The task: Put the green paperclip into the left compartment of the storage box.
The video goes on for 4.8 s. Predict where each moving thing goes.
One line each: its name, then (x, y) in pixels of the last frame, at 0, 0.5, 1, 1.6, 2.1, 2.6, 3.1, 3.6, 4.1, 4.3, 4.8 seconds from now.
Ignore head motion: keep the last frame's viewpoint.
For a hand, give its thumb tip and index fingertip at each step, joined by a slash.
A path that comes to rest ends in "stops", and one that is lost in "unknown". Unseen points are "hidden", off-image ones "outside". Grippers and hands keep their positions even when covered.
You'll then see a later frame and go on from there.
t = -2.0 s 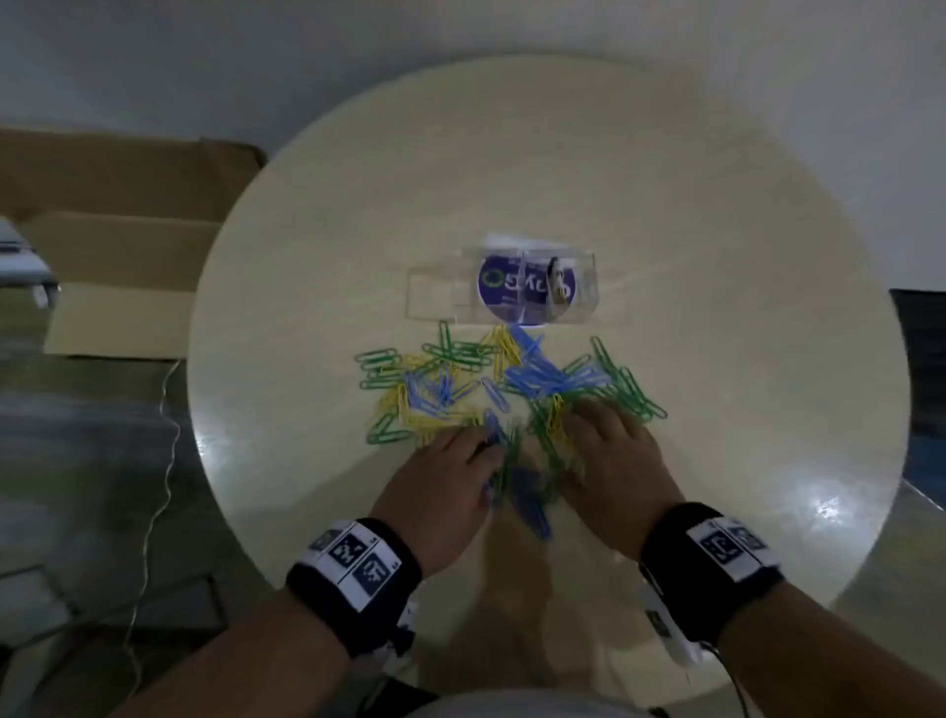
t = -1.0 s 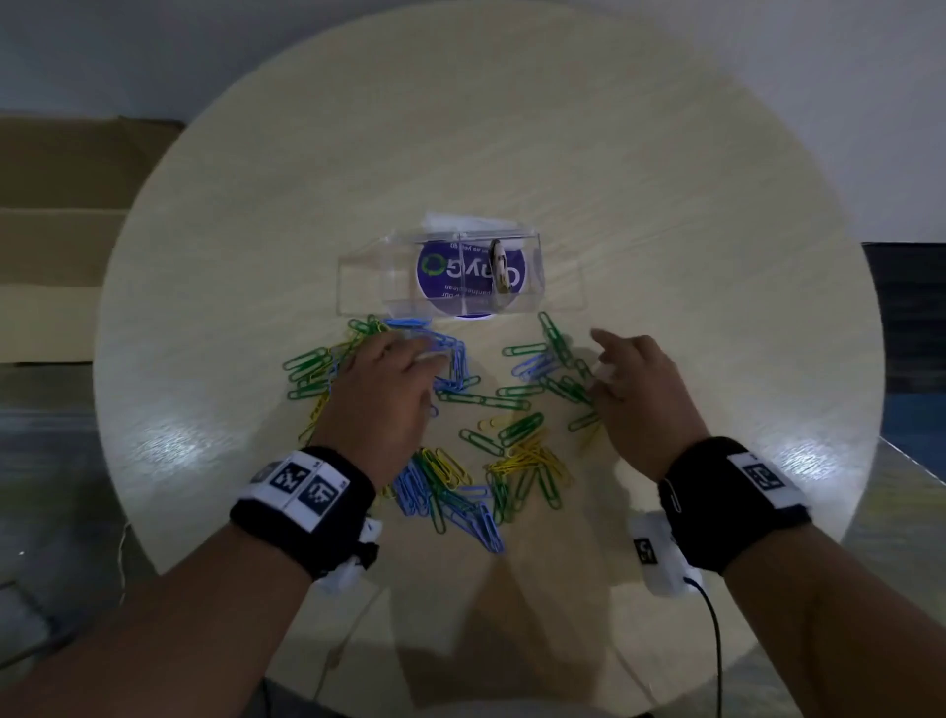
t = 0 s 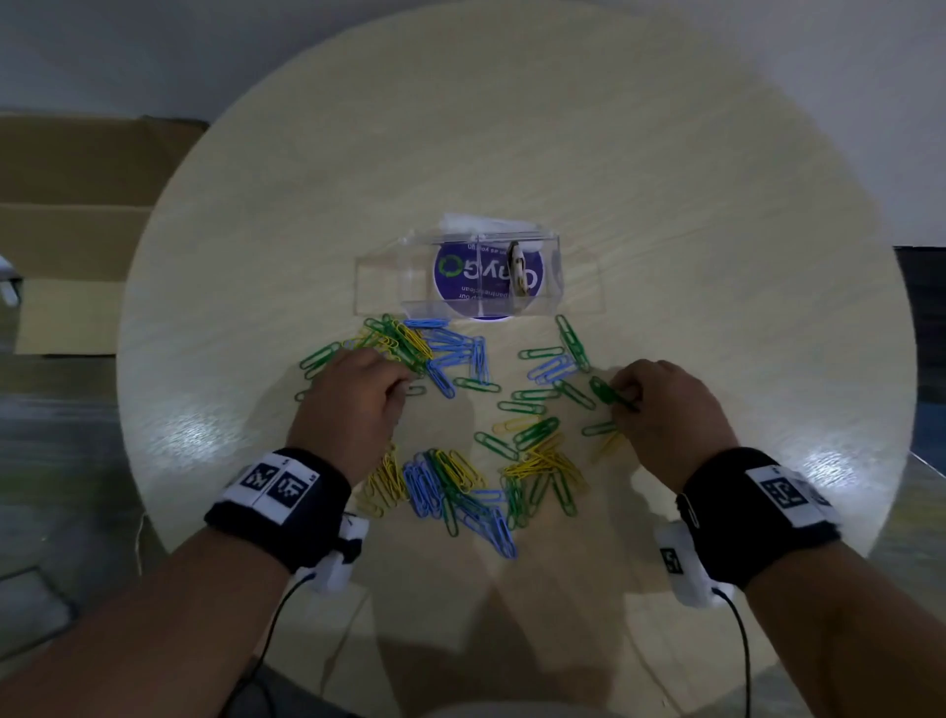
green paperclip: (477, 385) (477, 385) (481, 389) (470, 408) hidden hidden hidden hidden hidden hidden hidden
bunch of green paperclips: (609, 392) (599, 404) (571, 389) (586, 411) (484, 253) (456, 285) stops
green paperclip: hidden hidden hidden hidden hidden (598, 436) (598, 436) (598, 436) (598, 436) (598, 436) (580, 410)
green paperclip: hidden hidden hidden hidden hidden hidden (584, 380) (588, 370) (577, 332) (601, 363) hidden
left hand: (402, 386)/(410, 384) (448, 445)/(449, 439) (476, 406)/(473, 395) (458, 419)/(471, 407) (404, 257)/(408, 258) (458, 365)/(476, 359) (491, 417)/(497, 388) (492, 415)/(495, 414) (513, 413)/(512, 408) (498, 422)/(508, 416) (488, 415)/(497, 407)
right hand: (618, 410)/(615, 389) (606, 424)/(603, 404) (578, 408)/(576, 395) (586, 426)/(576, 403) (472, 266)/(476, 259) (607, 344)/(594, 327) (603, 381)/(608, 368) (600, 376)/(594, 372) (588, 344)/(589, 338) (621, 382)/(610, 373) (589, 416)/(588, 408)

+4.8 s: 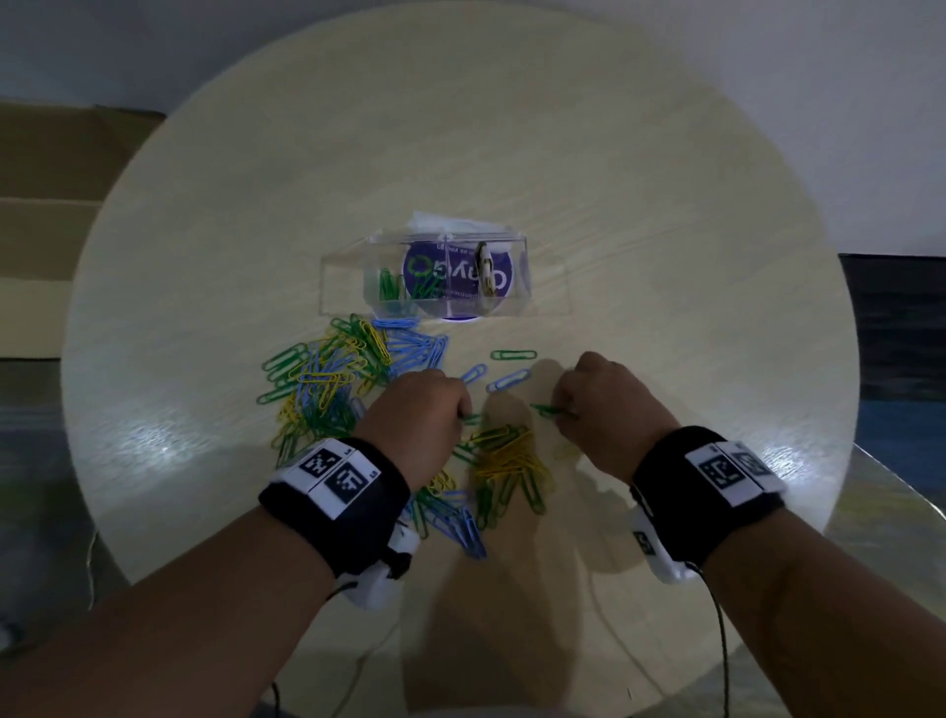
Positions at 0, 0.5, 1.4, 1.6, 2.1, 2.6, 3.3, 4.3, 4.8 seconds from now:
green paperclip: (550, 410) (535, 342) hidden hidden hidden hidden hidden hidden hidden
bunch of green paperclips: hidden hidden (285, 363) (285, 363) (285, 363) (295, 355) (317, 370) (293, 393) (297, 397)
left hand: (458, 417)/(468, 409) (424, 392)/(433, 380) (352, 479)/(350, 417) (334, 481)/(338, 438) (347, 472)/(353, 417) (280, 384)/(295, 368) (285, 391)/(316, 362) (265, 396)/(278, 387) (281, 411)/(279, 404)
right hand: (559, 416)/(557, 409) (541, 364)/(540, 350) (385, 428)/(379, 362) (396, 480)/(396, 423) (394, 476)/(396, 413) (390, 378)/(372, 348) (382, 373)/(380, 357) (365, 413)/(365, 394) (365, 415)/(359, 395)

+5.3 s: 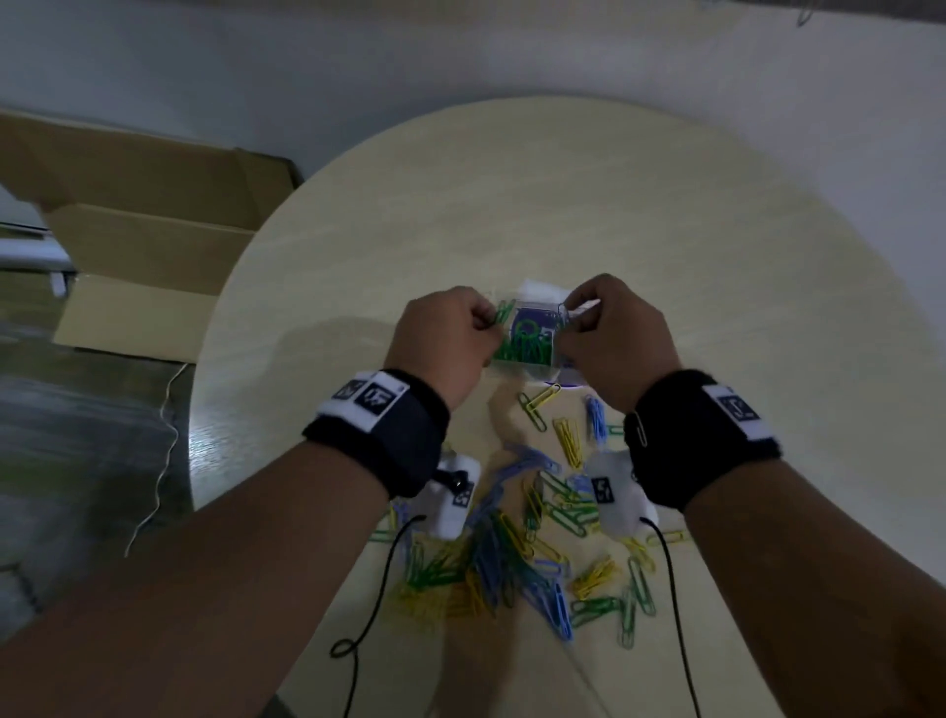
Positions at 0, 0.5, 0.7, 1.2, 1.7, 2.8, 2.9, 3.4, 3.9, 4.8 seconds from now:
bunch of green paperclips: hidden hidden hidden hidden (386, 381) (359, 471) (352, 467) (344, 506) (283, 520) (497, 320)
bunch of green paperclips: hidden hidden hidden hidden hidden (369, 531) (369, 531) (369, 531) (366, 543) (554, 329)
left hand: (500, 326)/(496, 321) (409, 364)/(426, 355) (395, 438)/(417, 409) (400, 397)/(444, 373) (371, 388)/(374, 386) (349, 489)/(356, 464) (337, 483)/(342, 468) (327, 522)/(330, 514) (279, 540)/(279, 524) (501, 330)/(491, 322)
right hand: (567, 333)/(568, 316) (548, 388)/(535, 376) (514, 474)/(510, 429) (575, 440)/(559, 415) (536, 428)/(532, 428) (441, 530)/(396, 506) (452, 551)/(405, 516) (475, 479)/(462, 452) (388, 547)/(390, 538) (548, 335)/(556, 332)

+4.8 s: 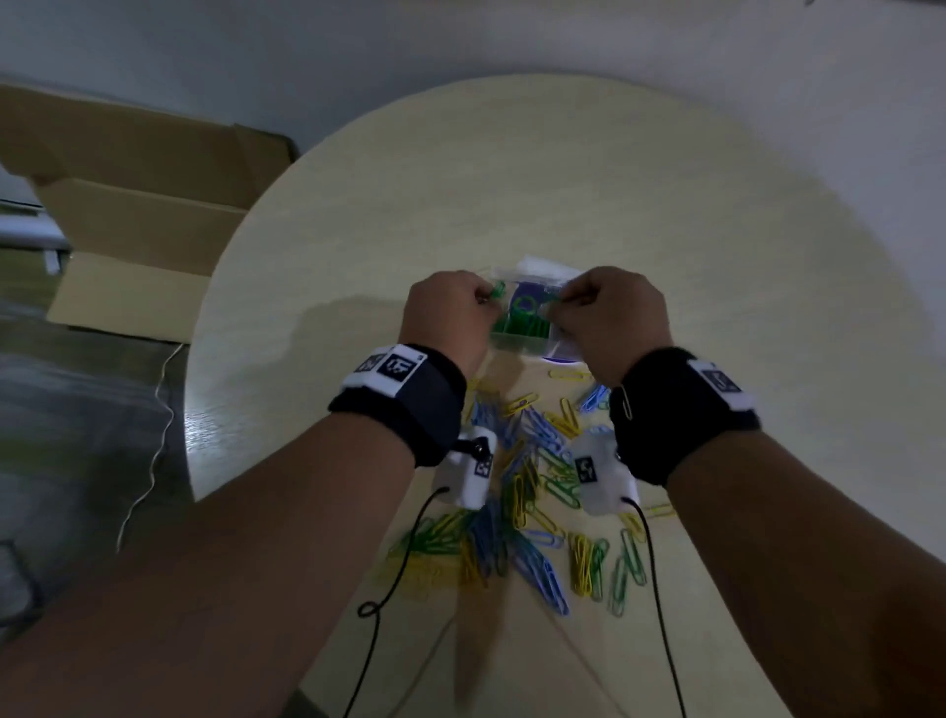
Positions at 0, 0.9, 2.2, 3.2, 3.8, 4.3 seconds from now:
bunch of green paperclips: hidden hidden (422, 512) (385, 500) (403, 512) (415, 421)
bunch of green paperclips: hidden hidden (494, 515) (494, 515) (487, 510) (524, 436)
left hand: (500, 302)/(489, 295) (497, 463)/(517, 446) (415, 547)/(426, 472) (346, 476)/(374, 457) (377, 514)/(377, 509) (418, 437)/(412, 430)
right hand: (546, 307)/(555, 304) (616, 447)/(610, 429) (539, 514)/(538, 501) (540, 499)/(534, 468) (497, 517)/(505, 507) (525, 456)/(536, 461)

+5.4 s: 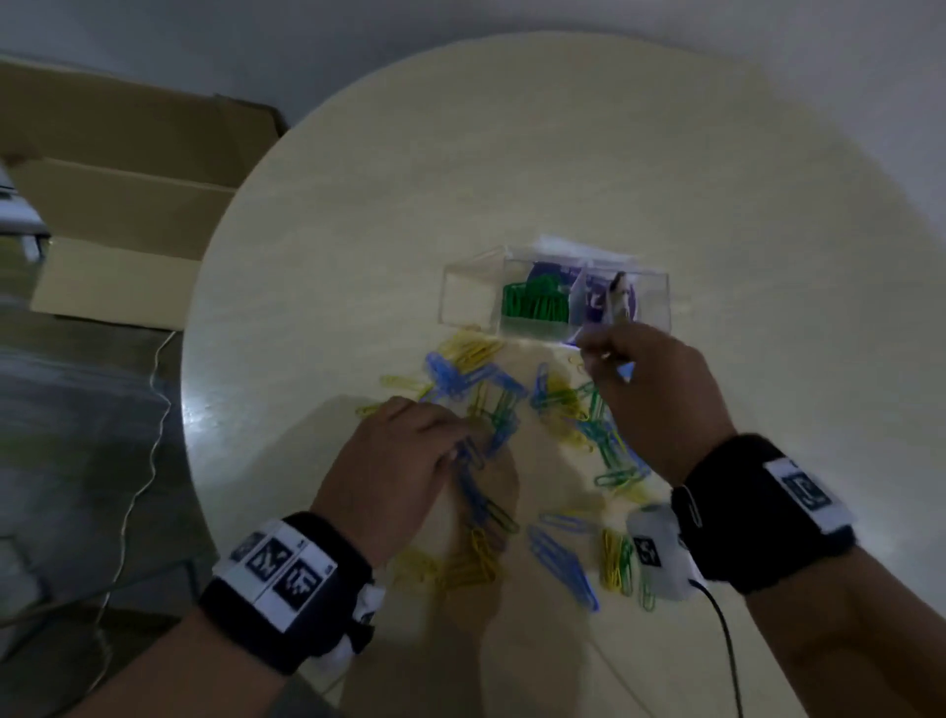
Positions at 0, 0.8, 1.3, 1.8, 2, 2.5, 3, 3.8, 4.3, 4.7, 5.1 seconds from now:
green paperclip: hidden (484, 402) (483, 399) (480, 413) (481, 413) (478, 412) (480, 384) hidden hidden hidden hidden
left hand: (446, 456)/(466, 439) (449, 419)/(463, 412) (482, 425)/(478, 399) (463, 423)/(469, 418) (462, 423)/(468, 419) (461, 424)/(467, 418) (469, 396)/(472, 389) (466, 305)/(482, 293) (408, 639)/(430, 593) (463, 556)/(483, 515) (453, 518)/(476, 500)
right hand: (591, 357)/(578, 343) (635, 415)/(630, 376) (650, 426)/(639, 392) (647, 413)/(648, 407) (649, 395)/(638, 387) (620, 396)/(609, 389) (602, 396)/(589, 394) (576, 282)/(576, 277) (571, 696)/(570, 610) (603, 633)/(612, 561) (669, 596)/(657, 559)

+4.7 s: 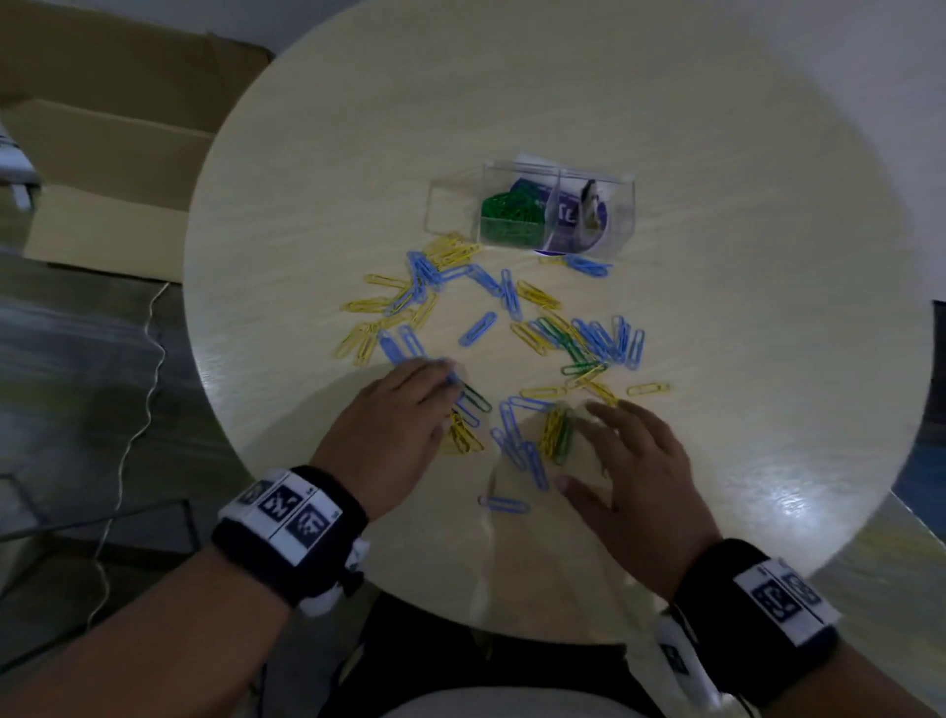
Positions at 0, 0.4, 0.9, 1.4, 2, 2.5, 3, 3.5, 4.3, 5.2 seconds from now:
green paperclip: (475, 397) (475, 397) (464, 362) (455, 376) hidden hidden hidden hidden hidden hidden
bunch of green paperclips: hidden (612, 444) (613, 437) (606, 439) (618, 433) (575, 423) (562, 432) hidden hidden hidden
left hand: (441, 423)/(460, 392) (432, 390)/(454, 378) (451, 379)/(455, 366) (445, 387)/(452, 380) (470, 401)/(476, 399) (504, 438)/(513, 442) (463, 407)/(467, 406) (492, 177)/(498, 168) (527, 413)/(556, 386) (472, 382)/(497, 370)
right hand: (561, 481)/(573, 430) (621, 454)/(613, 429) (633, 430)/(642, 421) (612, 456)/(616, 435) (628, 449)/(623, 439) (572, 438)/(584, 423) (569, 450)/(574, 441) (596, 237)/(602, 214) (581, 456)/(591, 396) (630, 392)/(641, 352)

